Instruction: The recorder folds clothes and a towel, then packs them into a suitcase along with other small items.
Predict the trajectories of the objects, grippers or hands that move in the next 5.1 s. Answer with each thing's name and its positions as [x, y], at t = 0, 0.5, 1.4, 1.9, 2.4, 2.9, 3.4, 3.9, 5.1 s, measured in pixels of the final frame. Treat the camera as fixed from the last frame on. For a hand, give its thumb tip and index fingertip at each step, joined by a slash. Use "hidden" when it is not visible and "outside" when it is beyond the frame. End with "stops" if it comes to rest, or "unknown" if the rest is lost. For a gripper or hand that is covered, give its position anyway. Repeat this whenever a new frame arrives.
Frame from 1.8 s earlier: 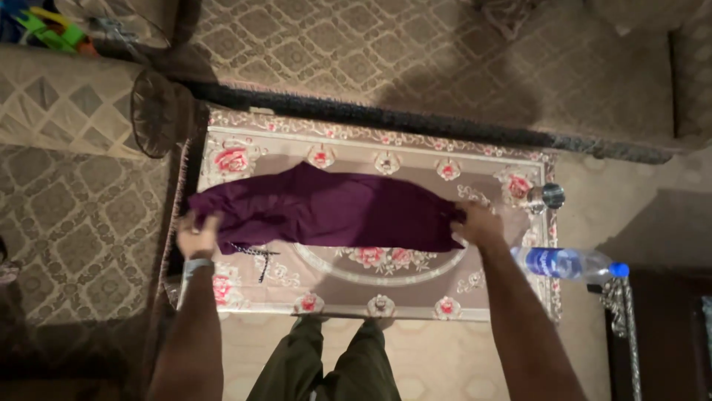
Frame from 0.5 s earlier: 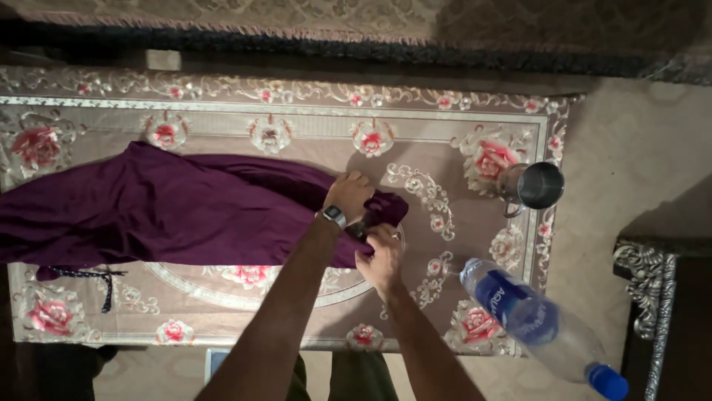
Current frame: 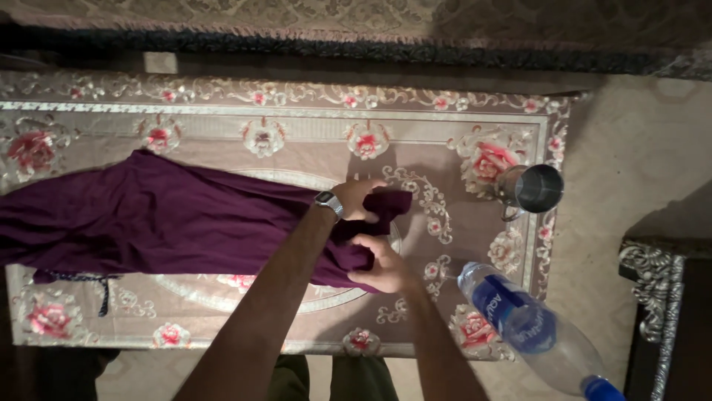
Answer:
purple drawstring trousers: [200, 223] [200, 213] [192, 209] [197, 194] [194, 182] [293, 190] [299, 213] [282, 203] [247, 178]
left hand: [374, 218]/[385, 184] [381, 200]/[379, 205] [371, 228]/[378, 200] [374, 224]/[379, 184] [337, 204]/[340, 200] [280, 152]/[278, 133] [285, 200]/[279, 177] [292, 211]/[272, 182] [421, 209]/[432, 197]
right hand: [350, 273]/[349, 246] [388, 211]/[400, 201] [367, 237]/[386, 191] [385, 218]/[386, 203] [373, 217]/[390, 183] [329, 200]/[311, 174] [327, 207]/[329, 161] [365, 204]/[366, 193] [428, 213]/[443, 200]

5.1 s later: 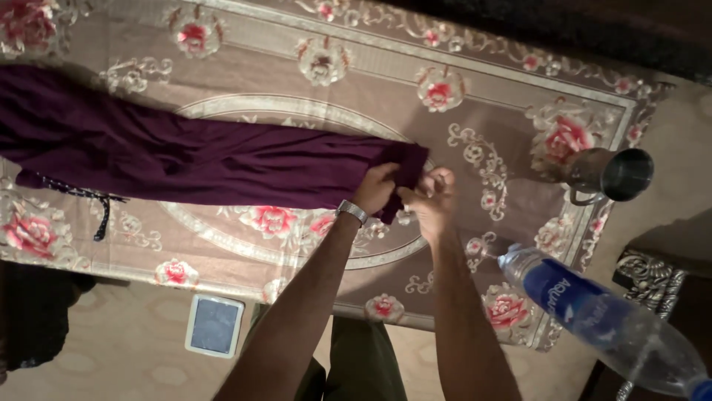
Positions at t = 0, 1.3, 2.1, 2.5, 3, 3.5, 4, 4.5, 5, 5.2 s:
purple drawstring trousers: [195, 156] [214, 164] [258, 160] [256, 163] [264, 159] [269, 158] [273, 157] [271, 162] [263, 159] [253, 159]
left hand: [394, 184]/[405, 171] [348, 216]/[343, 158] [339, 204]/[327, 152] [338, 207]/[321, 149] [333, 187]/[324, 147] [334, 188]/[324, 143] [335, 187]/[345, 158] [329, 191]/[329, 150] [295, 175]/[293, 143] [299, 176]/[295, 144]
right hand: [402, 189]/[417, 175] [369, 192]/[386, 163] [395, 176]/[408, 153] [370, 167]/[375, 135] [385, 171]/[404, 158] [397, 170]/[403, 154] [383, 170]/[392, 162] [365, 170]/[373, 155] [328, 165]/[348, 156] [305, 164]/[309, 150]

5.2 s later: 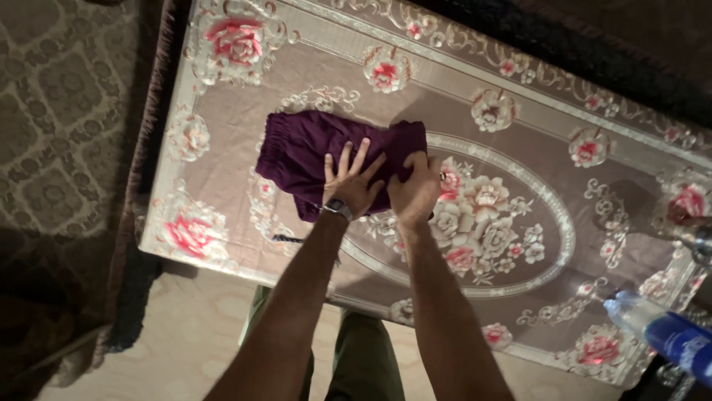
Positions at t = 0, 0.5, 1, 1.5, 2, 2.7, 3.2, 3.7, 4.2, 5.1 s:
purple drawstring trousers: [345, 162] [383, 164] [381, 158] [387, 149] [376, 147] [385, 212] outside outside outside outside
left hand: [381, 184]/[384, 153] [384, 189]/[376, 149] [382, 189]/[377, 147] [378, 177]/[372, 138] [360, 159]/[354, 143] [370, 200]/[378, 181] [531, 377]/[539, 351] outside outside outside
right hand: [399, 174]/[409, 163] [412, 167]/[444, 159] [399, 157]/[423, 150] [395, 159]/[410, 139] [369, 162]/[410, 148] [397, 256]/[419, 178] outside/[572, 395] outside outside outside

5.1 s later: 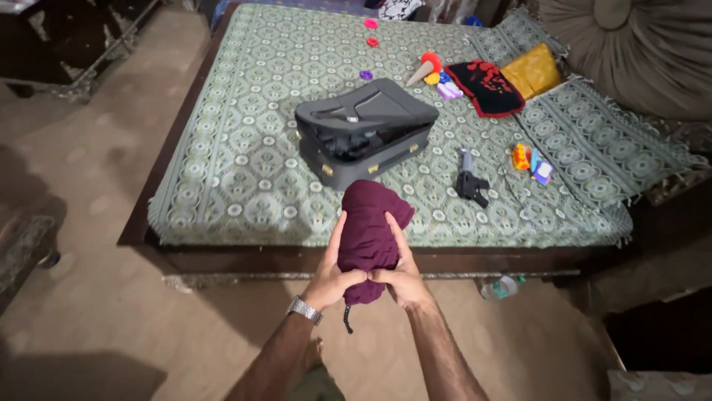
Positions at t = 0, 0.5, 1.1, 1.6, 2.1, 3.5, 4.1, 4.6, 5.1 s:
purple drawstring trousers: [370, 236] [374, 168] [342, 144] [330, 154] [309, 156] [305, 204] hidden hidden hidden
dark gray suitcase: [365, 131] [365, 131] [365, 131] [306, 159] [316, 157] [310, 134] [322, 123] [348, 106] [346, 63]
left hand: [363, 275]/[346, 211] [371, 189]/[356, 151] [342, 159]/[322, 129] [301, 135]/[287, 103] [282, 135]/[289, 101] [289, 134]/[287, 99] [307, 135]/[302, 99] [360, 168]/[349, 143] [388, 155]/[386, 120]
right hand: [373, 279]/[386, 214] [380, 192]/[386, 152] [352, 162]/[349, 131] [342, 171]/[326, 144] [331, 160]/[301, 148] [317, 194]/[310, 195] [329, 193]/[324, 188] [374, 150]/[376, 137] [405, 142]/[412, 130]

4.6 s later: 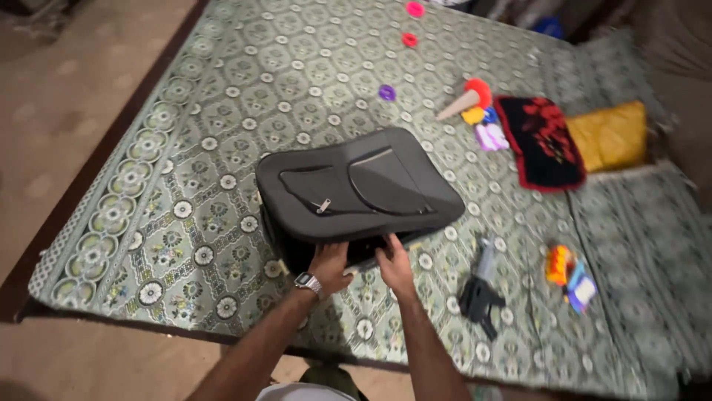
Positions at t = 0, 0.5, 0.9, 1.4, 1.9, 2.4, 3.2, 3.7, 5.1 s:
dark gray suitcase: [356, 198] [349, 157] stops
left hand: [352, 277]/[346, 234] [392, 286]/[403, 235] [458, 377]/[491, 333] outside unknown
right hand: [377, 250]/[385, 229] [419, 276]/[434, 257] outside/[517, 393] outside unknown

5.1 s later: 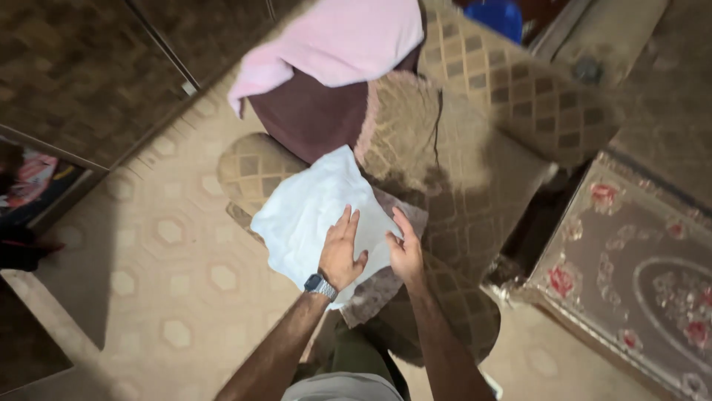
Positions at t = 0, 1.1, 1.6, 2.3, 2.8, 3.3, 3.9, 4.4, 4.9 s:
small white towel: [320, 221] [411, 261] outside outside outside outside outside outside outside
left hand: [365, 255]/[354, 211] [422, 263]/[427, 228] [557, 275]/[584, 252] outside outside outside outside outside outside
right hand: [389, 235]/[394, 211] [535, 261]/[544, 242] outside outside outside outside outside outside outside

